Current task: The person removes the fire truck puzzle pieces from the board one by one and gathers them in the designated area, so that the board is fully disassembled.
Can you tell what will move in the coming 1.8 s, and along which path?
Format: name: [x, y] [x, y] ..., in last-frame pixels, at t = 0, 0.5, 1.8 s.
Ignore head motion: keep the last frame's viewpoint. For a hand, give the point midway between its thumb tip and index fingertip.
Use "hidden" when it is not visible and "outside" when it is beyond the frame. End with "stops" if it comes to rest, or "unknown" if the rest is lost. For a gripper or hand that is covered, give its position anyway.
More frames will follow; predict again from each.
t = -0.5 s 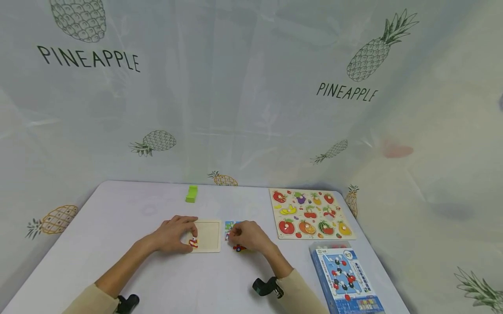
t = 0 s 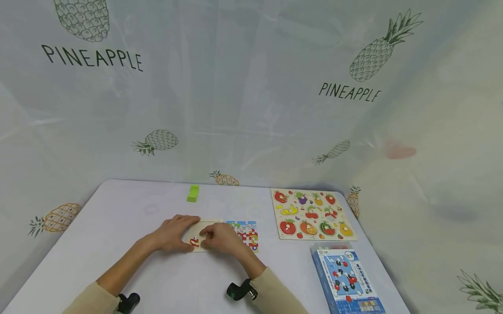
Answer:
red and white fire truck puzzle piece: [195, 242] [195, 241] [223, 233]
right hand: [201, 244] [192, 244] [222, 230]

